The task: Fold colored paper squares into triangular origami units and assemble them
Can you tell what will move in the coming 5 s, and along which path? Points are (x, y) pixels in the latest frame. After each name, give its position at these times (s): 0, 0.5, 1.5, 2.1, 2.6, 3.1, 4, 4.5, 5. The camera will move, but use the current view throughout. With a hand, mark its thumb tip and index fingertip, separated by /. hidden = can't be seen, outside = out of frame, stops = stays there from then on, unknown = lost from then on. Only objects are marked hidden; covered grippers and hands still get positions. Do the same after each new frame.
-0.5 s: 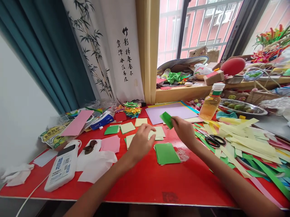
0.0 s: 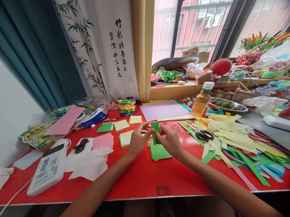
green origami paper square: (156, 132) (154, 132) (158, 136) (159, 137) (159, 136) (157, 138) (155, 137) (155, 134) (153, 138)
left hand: (153, 129)/(152, 125) (150, 129)/(154, 131) (150, 139)/(154, 138) (150, 139)/(154, 138) (152, 139)/(153, 137) (153, 132)/(152, 134) (152, 131)/(151, 135) (152, 130)/(152, 131) (151, 130)/(151, 135)
right hand: (156, 131)/(162, 136) (156, 129)/(154, 128) (157, 127)/(159, 132) (158, 129)/(156, 134) (156, 132)/(156, 135) (154, 135)/(154, 138) (152, 134)/(151, 136) (153, 132)/(152, 133) (152, 136)/(151, 136)

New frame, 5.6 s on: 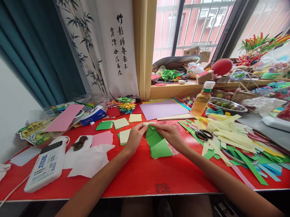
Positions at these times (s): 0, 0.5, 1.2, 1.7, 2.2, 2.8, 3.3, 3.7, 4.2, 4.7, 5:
green origami paper square: (154, 136) (154, 137) (153, 139) (154, 139) (154, 138) (154, 140) (152, 132) (156, 129) (154, 131) stops
right hand: (156, 129)/(149, 124) (157, 130)/(149, 128) (154, 131)/(148, 130) (154, 130)/(150, 129) (155, 129)/(153, 133) (154, 130)/(153, 135) (158, 124)/(154, 128) (156, 127)/(152, 126) (159, 127)/(152, 123) (155, 132)/(148, 126) (157, 128)/(152, 126)

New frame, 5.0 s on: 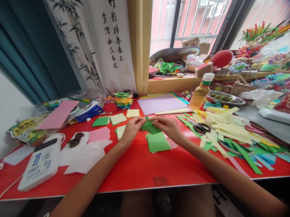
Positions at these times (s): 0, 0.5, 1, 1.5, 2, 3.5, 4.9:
left hand: (146, 119)/(148, 122) (149, 123)/(148, 122) (147, 122)/(148, 119) (148, 123)/(149, 121) (149, 125)/(149, 120) (147, 123)/(151, 120) (66, 188)/(75, 193)

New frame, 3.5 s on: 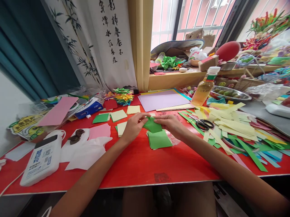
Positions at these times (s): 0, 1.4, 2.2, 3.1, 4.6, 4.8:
left hand: (147, 120)/(152, 116) (60, 188)/(71, 194) (97, 162)/(101, 155) (95, 159)/(106, 154) (145, 124)/(145, 128) (144, 123)/(145, 124)
right hand: (154, 120)/(150, 119) (153, 122)/(150, 121) (153, 120)/(150, 120) (153, 121)/(149, 123) (152, 122)/(145, 122) (151, 123)/(146, 125)

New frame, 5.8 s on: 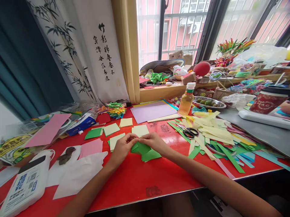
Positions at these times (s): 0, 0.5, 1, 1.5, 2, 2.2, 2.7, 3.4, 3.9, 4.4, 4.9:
green origami paper square: (141, 148) (137, 136) (138, 130) (137, 135) (138, 138) (139, 138) (140, 139) (139, 141) (138, 139) (135, 136) (139, 137)
left hand: (138, 138)/(138, 140) (132, 133)/(131, 135) (133, 134)/(132, 135) (135, 135)/(136, 137) (134, 135)/(134, 131) (134, 135)/(135, 131) (134, 136)/(137, 135) (136, 137)/(135, 136) (135, 136)/(133, 136) (133, 134)/(132, 134) (134, 138)/(137, 136)
right hand: (138, 140)/(136, 144) (142, 132)/(138, 135) (140, 135)/(141, 139) (141, 133)/(140, 138) (142, 133)/(138, 134) (143, 132)/(138, 131) (142, 132)/(139, 133) (140, 135)/(138, 136) (139, 134)/(138, 139) (138, 136)/(138, 140) (143, 135)/(140, 134)

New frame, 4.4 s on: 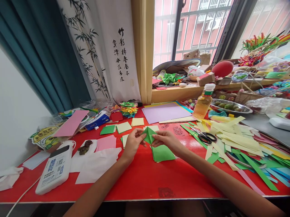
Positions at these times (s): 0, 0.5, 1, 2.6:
left hand: (147, 133)/(145, 133) (148, 137)/(151, 135) (148, 134)/(151, 133) (147, 137)/(154, 136)
right hand: (152, 135)/(151, 139) (156, 134)/(154, 134) (156, 133)/(155, 135) (158, 132)/(147, 121)

